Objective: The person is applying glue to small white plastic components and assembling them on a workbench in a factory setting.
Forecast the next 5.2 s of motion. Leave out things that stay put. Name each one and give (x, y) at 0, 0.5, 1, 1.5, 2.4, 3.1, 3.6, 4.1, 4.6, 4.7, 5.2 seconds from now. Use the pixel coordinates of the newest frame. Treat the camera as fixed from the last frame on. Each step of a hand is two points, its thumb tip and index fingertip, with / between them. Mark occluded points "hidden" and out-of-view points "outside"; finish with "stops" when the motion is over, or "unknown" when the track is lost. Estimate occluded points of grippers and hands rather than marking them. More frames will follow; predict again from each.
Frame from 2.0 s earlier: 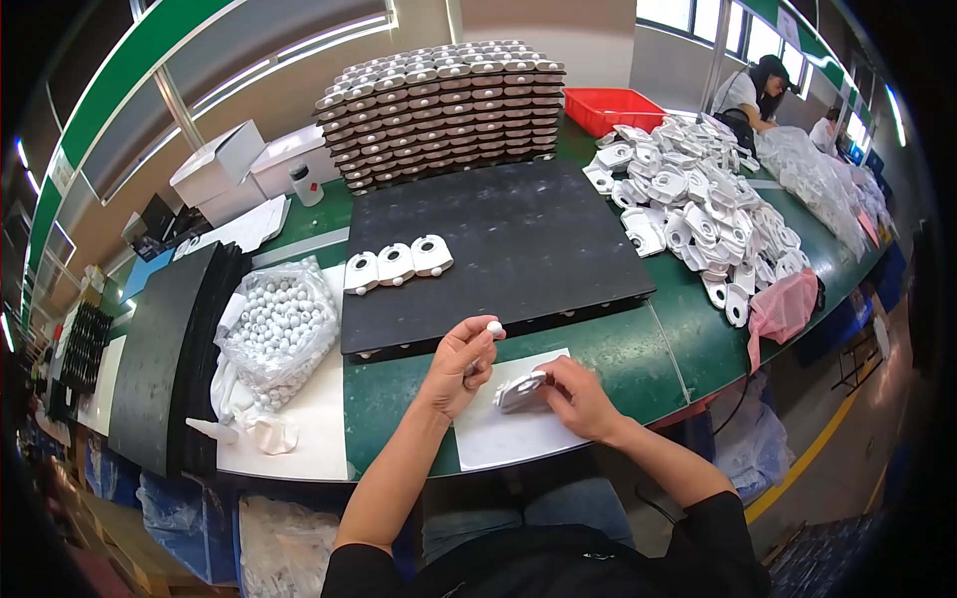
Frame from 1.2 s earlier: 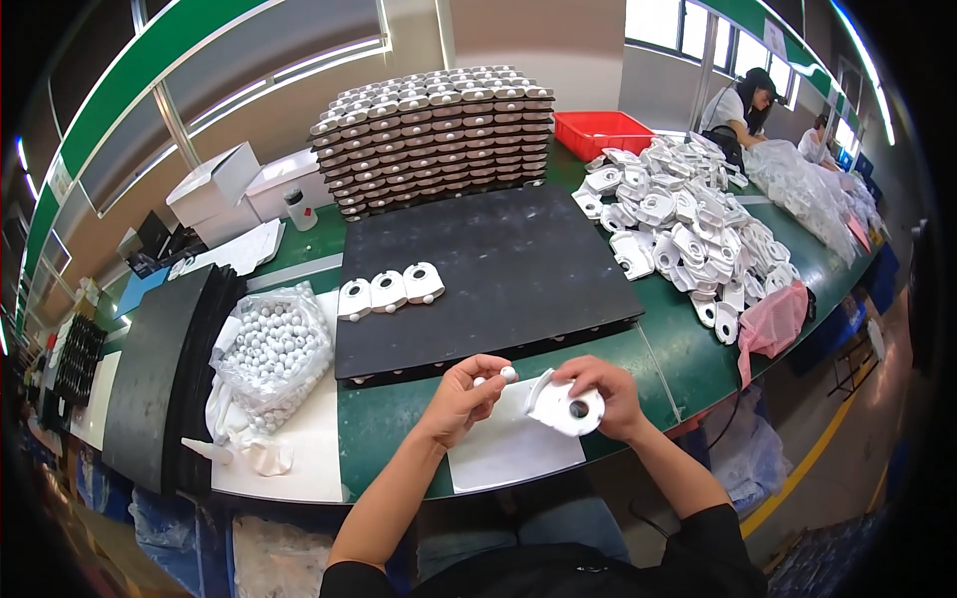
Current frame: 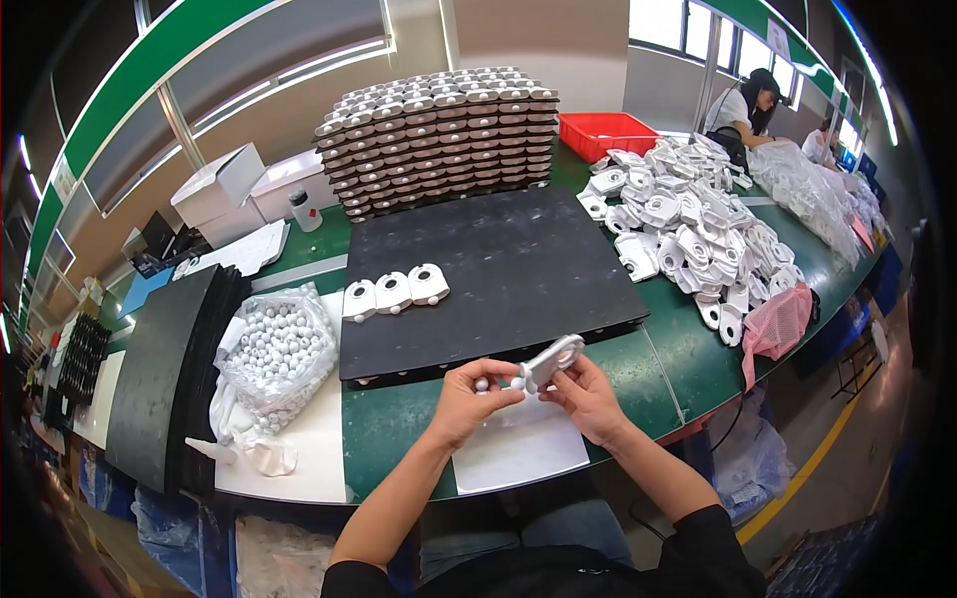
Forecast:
white plastic plate with hole: (550, 362) (504, 348) (474, 263) (471, 262) (468, 268) (457, 269) (461, 265) (464, 260) (463, 269) stops
small white ball: (517, 383) (492, 321) (475, 280) (474, 280) (474, 278) hidden hidden hidden hidden hidden (471, 285)
left hand: (523, 394)/(517, 373) (516, 386)/(496, 340) (505, 358)/(501, 357) (513, 368)/(512, 367) (512, 371)/(509, 368) (383, 306)/(359, 295) (388, 308)/(380, 297) (377, 316)/(359, 302) (363, 322)/(338, 298) (328, 339)/(292, 318) (185, 433)/(187, 432)
right hand: (557, 374)/(549, 362) (530, 353)/(522, 359) (486, 256)/(484, 259) (486, 252)/(489, 248) (475, 257)/(478, 258) (436, 300)/(428, 285) (434, 295)/(430, 283) (446, 289)/(441, 276) (483, 288)/(487, 266) (512, 292)/(511, 271) (581, 301)/(576, 291)

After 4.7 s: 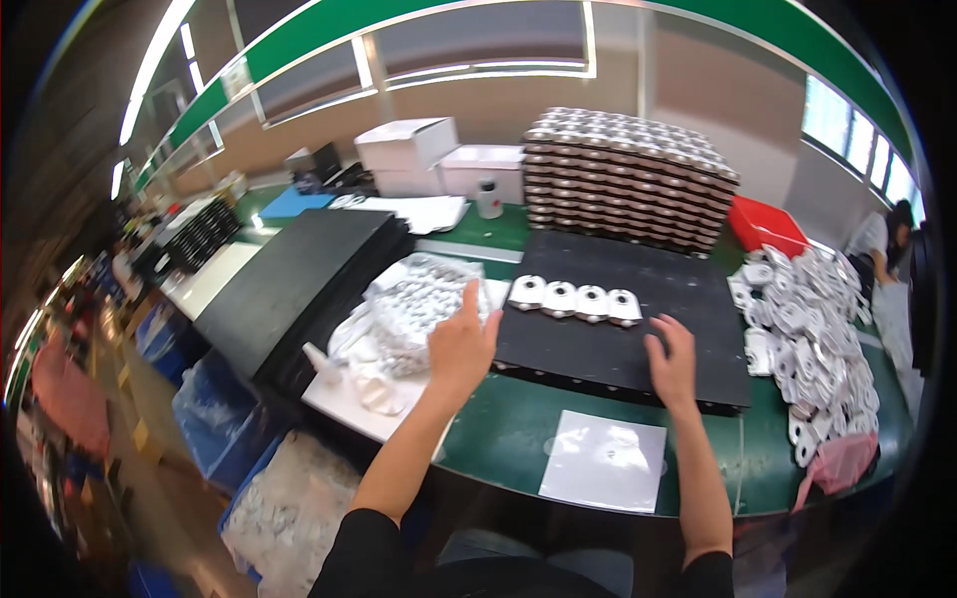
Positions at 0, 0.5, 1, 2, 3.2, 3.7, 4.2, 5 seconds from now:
small glue bottle: (323, 365) (322, 359) (636, 425) (643, 449) (668, 419) (654, 418) (640, 414) (323, 356)
white glue bottle cap: hidden hidden (627, 389) (608, 364) (621, 382) (627, 393) (622, 393) (313, 340)
left hand: (492, 316)/(468, 285) (307, 337)/(307, 338) (631, 388)/(642, 392) (608, 356)/(611, 358) (615, 370)/(623, 376) (635, 401)/(643, 398) (625, 409)/(632, 398) (320, 347)/(314, 350)
right hand: (655, 341)/(661, 323) (707, 371)/(706, 361) (649, 429)/(631, 430) (628, 454)/(645, 445) (671, 428)/(672, 418) (658, 430)/(657, 424) (685, 416)/(660, 425) (691, 412)/(685, 417)

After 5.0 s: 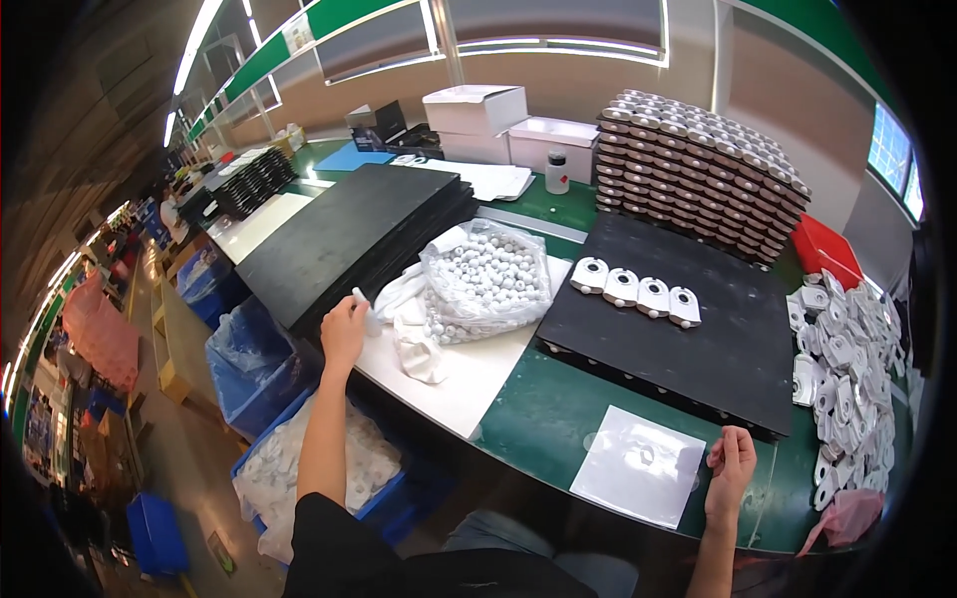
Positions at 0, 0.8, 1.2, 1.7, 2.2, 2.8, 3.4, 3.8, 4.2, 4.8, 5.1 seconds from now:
white plastic plate with hole: (806, 380) (806, 380) (808, 382) (689, 446) (663, 451) (670, 452) (721, 442) (720, 439) (724, 413) (716, 416) (729, 318)
small white ball: hidden hidden (686, 387) (690, 384) (690, 384) (691, 386) (693, 398) (696, 399) (695, 410) (684, 435) (716, 345)
left hand: (366, 304)/(359, 307) (610, 371)/(619, 363) (678, 375)/(685, 389) (678, 386)/(681, 386) (677, 382)/(684, 386) (677, 391)/(688, 379) (681, 405)/(688, 395) (683, 409)/(684, 398) (683, 425)/(686, 406) (679, 452)/(685, 422) (682, 409)/(679, 389)
right hand: (733, 431)/(726, 434) (811, 414)/(817, 386) (815, 412)/(818, 403) (689, 464)/(692, 453) (669, 464)/(672, 455) (675, 463)/(677, 453) (711, 448)/(722, 439) (709, 445)/(723, 438) (716, 420)/(718, 405) (709, 426)/(707, 409) (734, 331)/(738, 321)

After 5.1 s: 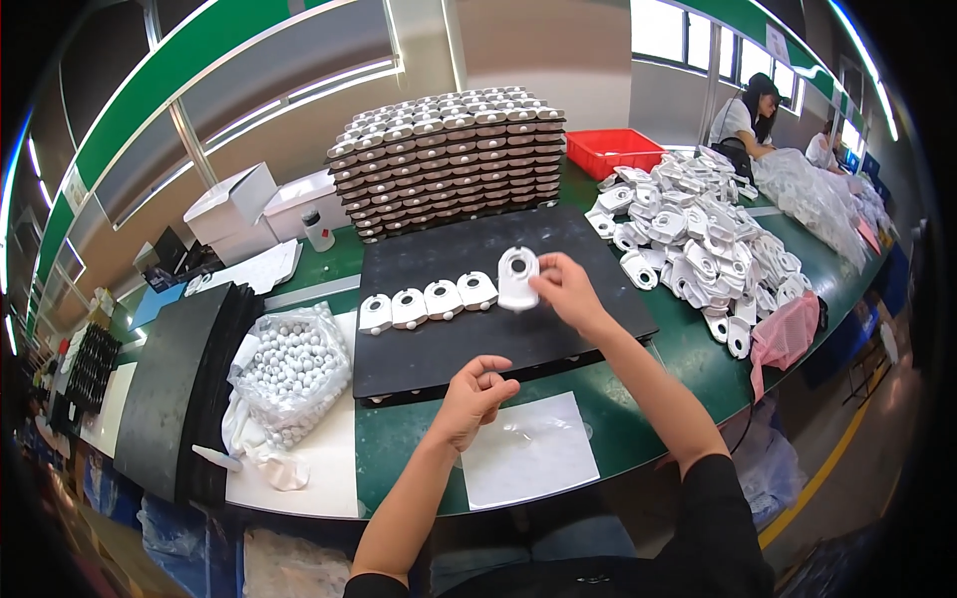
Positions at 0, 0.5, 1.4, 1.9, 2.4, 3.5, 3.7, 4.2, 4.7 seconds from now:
white plastic plate with hole: hidden hidden (661, 384) (641, 403) (531, 426) (578, 375) (577, 378) (567, 390) (554, 264)
small white ball: hidden (498, 396) (505, 376) (515, 372) (506, 367) (535, 390) (538, 392) (538, 416) (562, 289)
left hand: (520, 384)/(510, 367) (501, 396)/(505, 376) (497, 367)/(510, 369) (505, 378)/(509, 366) (502, 368)/(510, 371) (535, 401)/(534, 384) (537, 403)/(537, 388) (539, 426)/(540, 388) (495, 371)/(500, 353)
right hand: (535, 283)/(536, 270) (536, 262)/(538, 259) (662, 385)/(660, 371) (656, 404)/(653, 392) (551, 431)/(548, 422) (583, 383)/(572, 374) (581, 385)/(571, 377) (570, 393)/(562, 388) (564, 263)/(569, 252)

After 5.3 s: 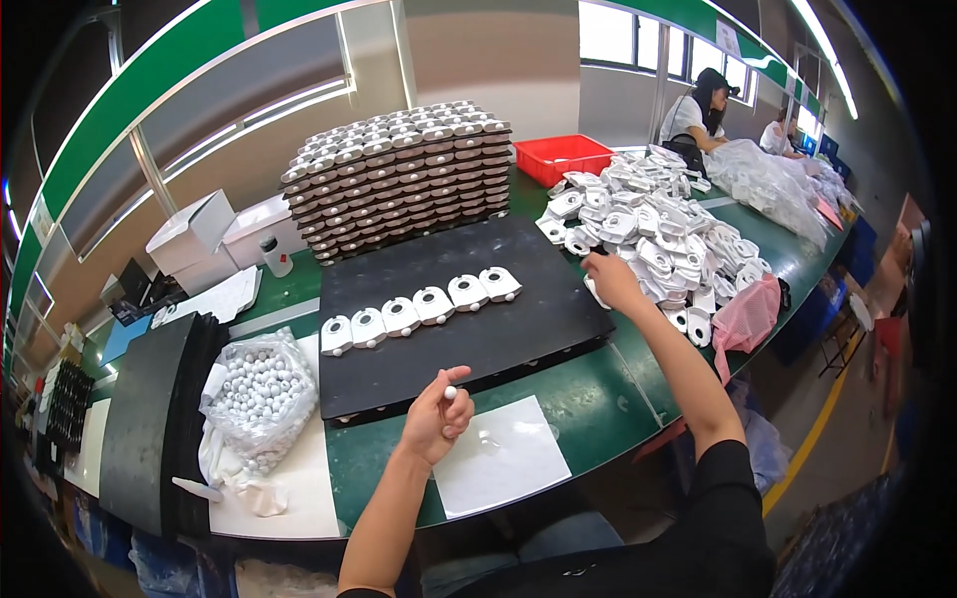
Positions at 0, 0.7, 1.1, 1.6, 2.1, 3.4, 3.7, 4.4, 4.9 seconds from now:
white plastic plate with hole: (598, 289) (647, 344) (663, 347) (513, 419) (501, 432) (531, 390) (520, 382) (532, 274) (531, 277)
small white ball: (450, 392) (473, 386) (480, 385) (474, 379) (471, 378) (505, 410) (497, 413) (528, 332) (543, 289)
small white ball: hidden hidden hidden hidden hidden hidden hidden (405, 378) (428, 368)
left hand: (442, 373)/(470, 372) (468, 383)/(477, 376) (475, 388)/(481, 380) (472, 382)/(477, 373) (468, 381)/(475, 370) (514, 424)/(510, 401) (514, 427)/(489, 376) (385, 365)/(398, 350) (421, 368)/(431, 354)
right hand: (594, 275)/(587, 267) (649, 376)/(635, 363) (668, 346)/(662, 338) (536, 427)/(532, 416) (521, 436)/(519, 427) (538, 396)/(529, 385) (526, 392)/(518, 381) (540, 263)/(539, 263) (639, 288)/(643, 274)

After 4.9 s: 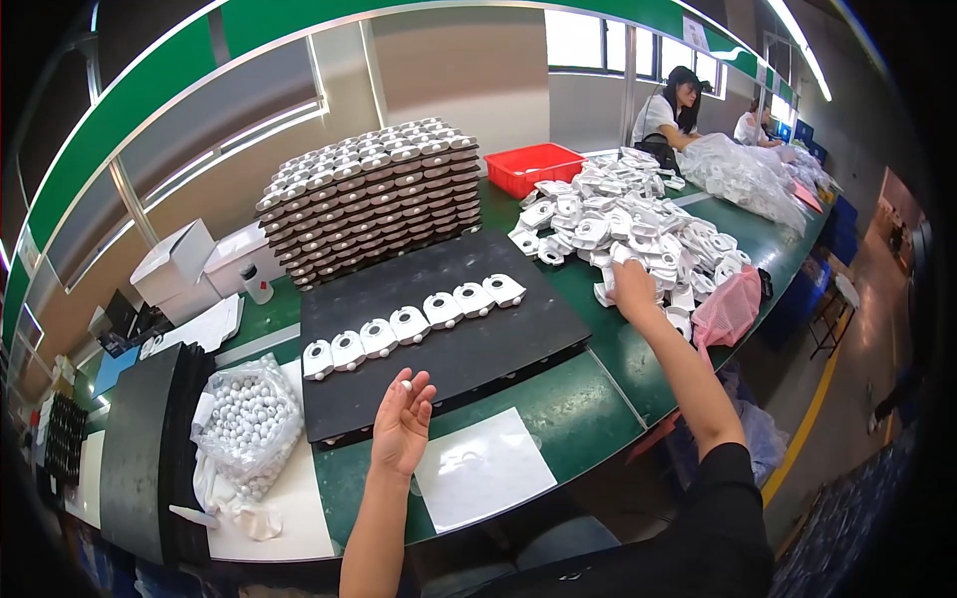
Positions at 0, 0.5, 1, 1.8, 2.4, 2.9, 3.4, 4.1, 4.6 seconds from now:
white plastic plate with hole: (615, 274) (623, 372) (584, 379) (487, 443) (519, 405) (517, 399) (505, 412) (529, 273) (532, 279)
small white ball: (407, 386) (422, 385) (434, 385) (434, 384) (468, 402) (488, 420) (482, 439) (524, 343) (545, 290)
left hand: (400, 387)/(409, 372) (413, 389)/(421, 374) (427, 393)/(431, 378) (428, 393)/(429, 377) (470, 415)/(466, 399) (488, 432)/(482, 416) (498, 458)/(491, 433) (472, 412)/(452, 379) (469, 409)/(456, 384)
right hand: (616, 291)/(619, 277) (633, 397)/(639, 383) (609, 385)/(607, 378) (505, 446)/(501, 439) (521, 413)/(512, 406) (525, 403)/(514, 396) (514, 416)/(506, 409) (537, 262)/(541, 263) (566, 283)/(564, 268)

